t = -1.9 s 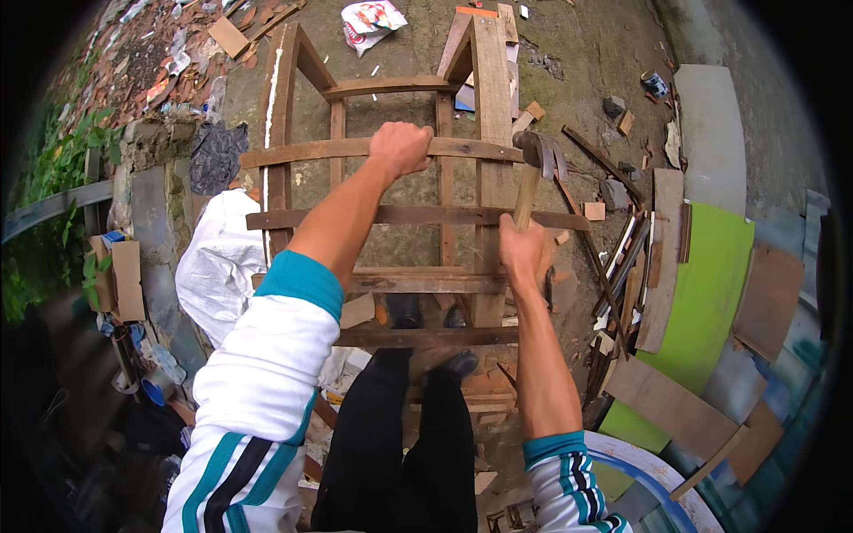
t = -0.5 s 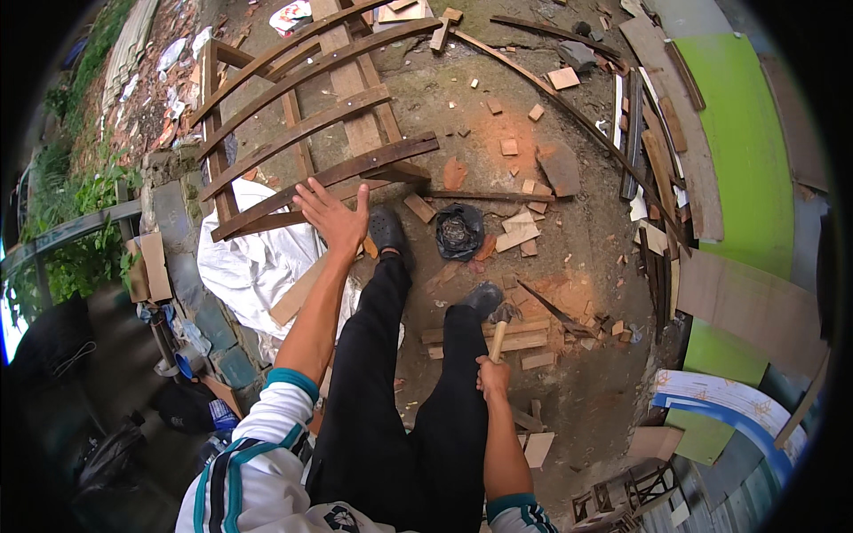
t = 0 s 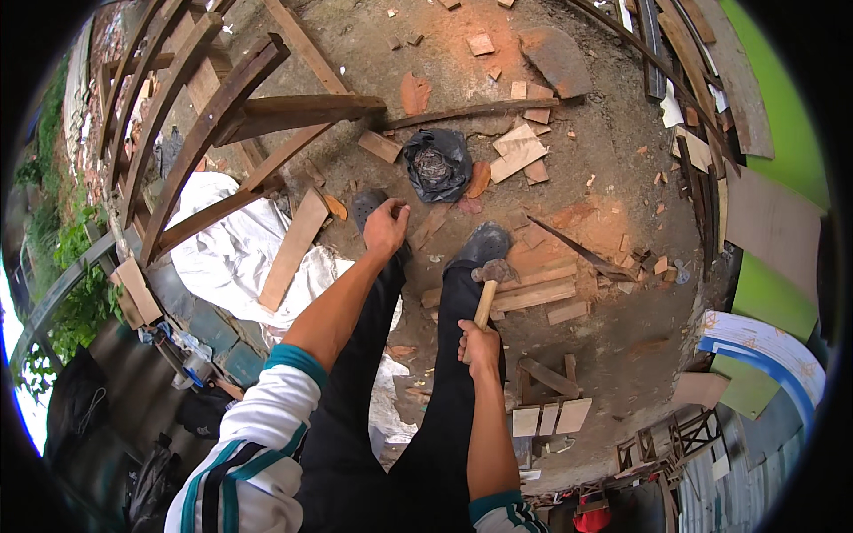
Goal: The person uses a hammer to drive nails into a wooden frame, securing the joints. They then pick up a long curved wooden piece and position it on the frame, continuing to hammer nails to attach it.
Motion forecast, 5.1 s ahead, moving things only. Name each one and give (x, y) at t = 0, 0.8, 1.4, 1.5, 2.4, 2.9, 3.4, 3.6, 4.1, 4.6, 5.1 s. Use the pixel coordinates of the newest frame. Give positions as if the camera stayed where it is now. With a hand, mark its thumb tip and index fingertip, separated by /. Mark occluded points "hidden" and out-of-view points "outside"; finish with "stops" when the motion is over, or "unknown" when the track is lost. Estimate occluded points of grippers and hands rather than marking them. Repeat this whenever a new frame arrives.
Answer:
claw hammer with wooden handle: (486, 296) (476, 282) (476, 322) (490, 332) (793, 130) hidden outside outside outside outside outside
wooden frame with curved slats: (213, 113) (213, 113) (213, 113) (213, 113) (213, 113) (213, 113) (234, 83) (251, 85) (257, 72) (255, 73) (251, 65)
small metal nail: hidden (421, 171) (403, 220) (404, 234) hidden hidden hidden hidden hidden hidden hidden
left hand: (408, 207)/(401, 200) (427, 173)/(422, 174) (403, 219)/(410, 219) (408, 239)/(414, 242) outside/(162, 3) (130, 44)/(147, 36) (107, 97)/(118, 97) (112, 153)/(123, 154) (118, 164)/(127, 169) (120, 168)/(129, 174) (98, 114)/(99, 121)
right hand: (462, 323)/(465, 332) (451, 310)/(456, 322) (452, 351)/(460, 362) (465, 365)/(471, 375) (759, 122)/(766, 134) unknown

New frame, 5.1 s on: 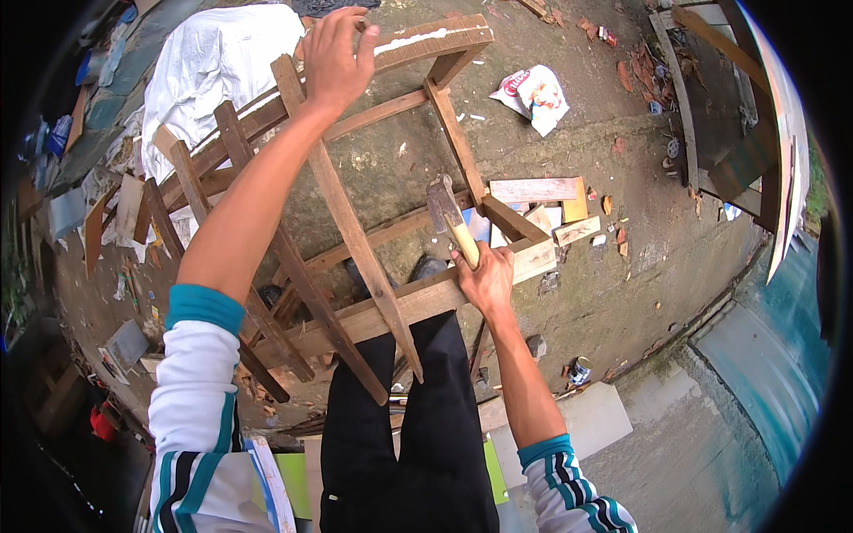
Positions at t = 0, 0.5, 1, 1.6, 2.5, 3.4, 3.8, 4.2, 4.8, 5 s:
claw hammer with wooden handle: (458, 232) (440, 234) (449, 225) (464, 208) (433, 27) (403, 29) (396, 31) (347, 58) (326, 104) (334, 104)
wooden frame with curved slats: (349, 213) (348, 214) (343, 197) (344, 204) (351, 205) (357, 204) stops
left hand: (369, 34)/(359, 26) (427, 64)/(424, 56) (431, 61)/(428, 51) (260, 81)/(253, 88) (291, 104)/(290, 93) (306, 78)/(304, 80) (306, 79)/(303, 80) (303, 84)/(297, 81) (309, 85)/(304, 77) (311, 85)/(306, 77)
right hand: (454, 256)/(472, 257) (454, 264)/(466, 264) (452, 256)/(469, 256) (449, 234)/(467, 239) (386, 44)/(395, 52) (371, 62)/(414, 63) (371, 69)/(419, 56) (328, 117)/(348, 123) (326, 153)/(349, 160) (319, 158)/(340, 161)

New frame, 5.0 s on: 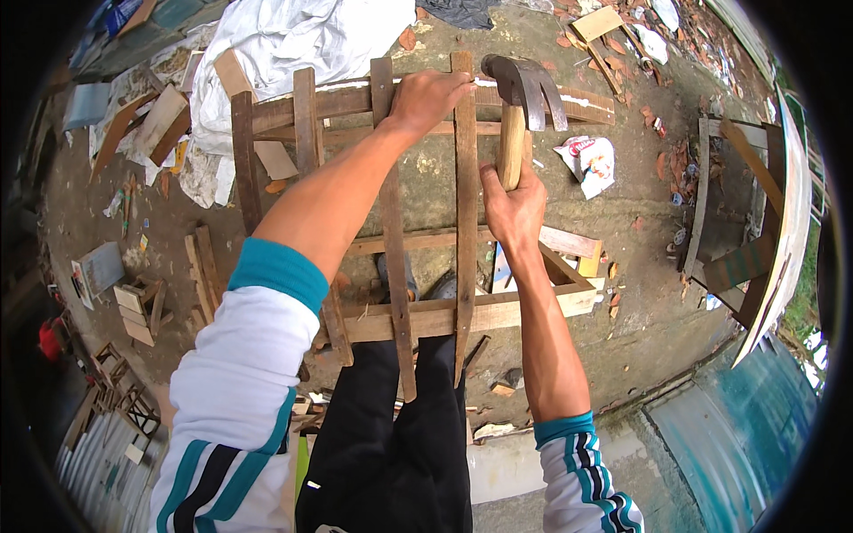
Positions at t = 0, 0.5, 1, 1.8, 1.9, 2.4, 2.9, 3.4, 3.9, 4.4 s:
claw hammer with wooden handle: (513, 127) (506, 114) (531, 111) (514, 136) (512, 143) (484, 177) (491, 177) (500, 171) (551, 151) (515, 107)
left hand: (472, 90)/(467, 80) (473, 91)/(466, 81) (434, 67)/(434, 49) (439, 117)/(417, 77) (440, 118)/(418, 78) (438, 108)/(419, 67) (448, 122)/(412, 69) (478, 152)/(454, 126) (486, 151)/(451, 161) (479, 166)/(460, 164)
right hand: (483, 165)/(491, 174) (485, 160)/(490, 170) (499, 146)/(500, 153) (480, 155)/(491, 175) (479, 163)/(489, 180) (458, 195)/(473, 210) (459, 194)/(474, 208) (465, 192)/(477, 199) (518, 178)/(527, 193) (499, 141)/(511, 157)

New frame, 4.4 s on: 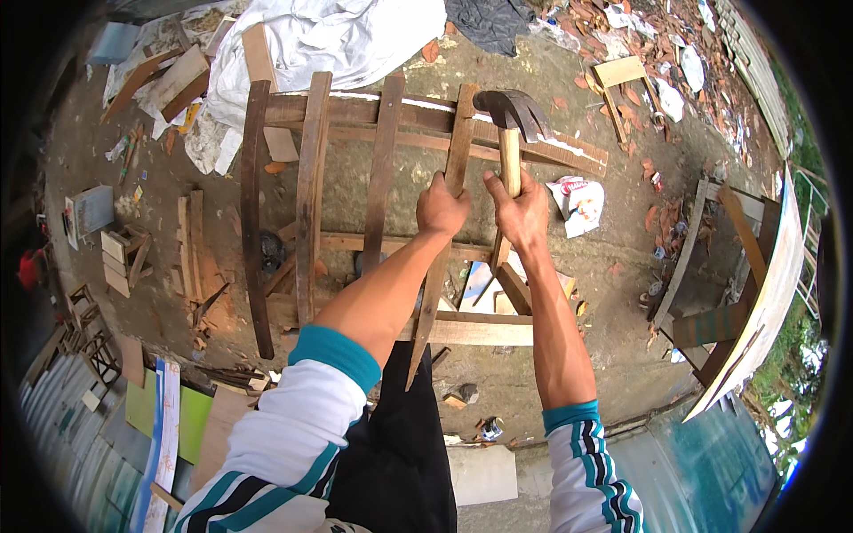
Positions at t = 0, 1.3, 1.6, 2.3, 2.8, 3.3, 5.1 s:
claw hammer with wooden handle: (509, 147) (504, 154) (504, 161) (507, 160) (536, 167) (527, 176) (515, 157)
right hand: (487, 176)/(496, 191) (497, 183)/(501, 188) (504, 186)/(508, 189) (501, 184)/(508, 192) (509, 180)/(512, 197) (509, 181)/(513, 194) (502, 193)/(508, 199)

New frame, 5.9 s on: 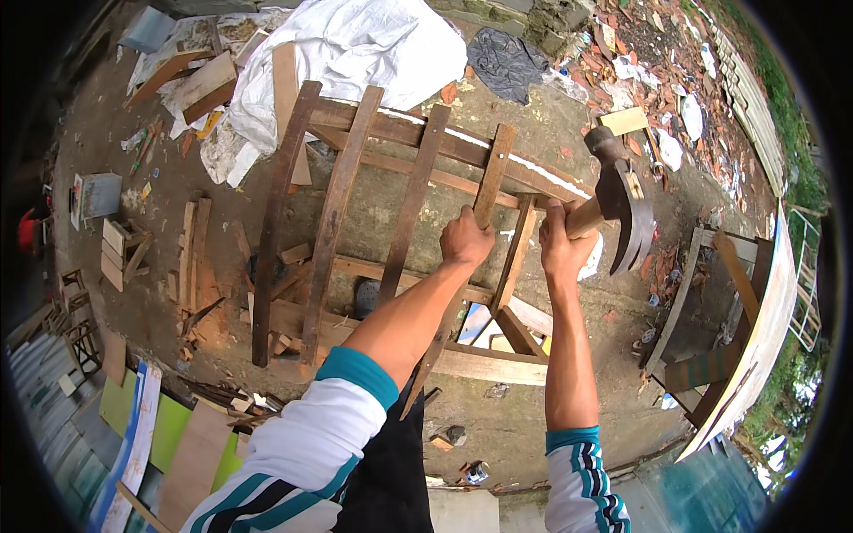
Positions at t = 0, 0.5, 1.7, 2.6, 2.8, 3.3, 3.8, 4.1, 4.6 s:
claw hammer with wooden handle: (594, 211) (538, 190) (572, 174) (536, 178) (556, 244) (514, 336) (500, 335) (498, 339) (510, 338)
wooden frame with curved slats: (426, 240) (436, 240) (426, 237) (437, 236) (439, 238) (465, 252) (478, 255) (480, 258) (454, 240)
left hand: (490, 228)/(471, 220) (495, 231)/(476, 223) (488, 226)/(471, 220) (490, 224)/(472, 217) (496, 221)/(474, 198) (561, 205)/(566, 162) (560, 205)/(555, 168) (560, 207)/(553, 171) (576, 204)/(575, 171)
right hand: (552, 201)/(543, 224) (529, 223)/(537, 236) (541, 202)/(543, 218) (533, 220)/(539, 227) (537, 275)/(539, 278) (506, 352)/(520, 342) (498, 358)/(506, 354) (498, 360)/(504, 357) (504, 361)/(513, 354)

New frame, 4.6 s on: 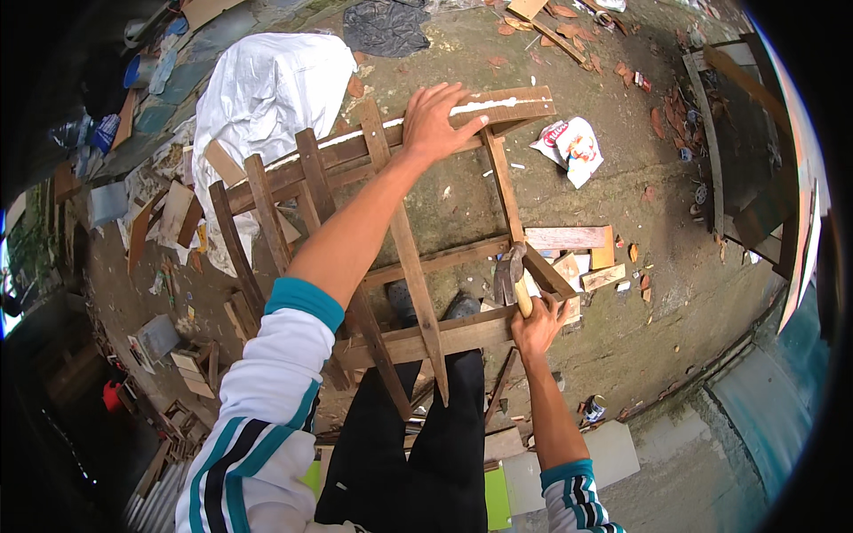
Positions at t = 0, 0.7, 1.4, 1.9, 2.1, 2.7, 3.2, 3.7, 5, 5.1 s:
claw hammer with wooden handle: (518, 286) (435, 226) (435, 225) (432, 224) (430, 228) (429, 223) (428, 224) (422, 219) (436, 302) (433, 289)
wooden frame with curved slats: (393, 233) (377, 243) (379, 243) (380, 240) (379, 243) (377, 240) (371, 240) (368, 239) (381, 244) (381, 238)
left hand: (484, 123)/(465, 91) (319, 249)/(295, 250) (320, 253)/(294, 250) (318, 255)/(292, 251) (318, 256)/(290, 252) (317, 252)/(288, 249) (316, 254)/(287, 250) (314, 251)/(283, 246) (383, 273)/(343, 248) (382, 273)/(342, 248)
right hand: (523, 312)/(530, 301) (419, 240)/(440, 233) (418, 239)/(437, 238) (416, 238)/(435, 240) (415, 240)/(433, 248) (414, 237)/(432, 244) (415, 238)/(432, 245) (412, 238)/(430, 241) (430, 320)/(444, 310) (431, 312)/(445, 307)

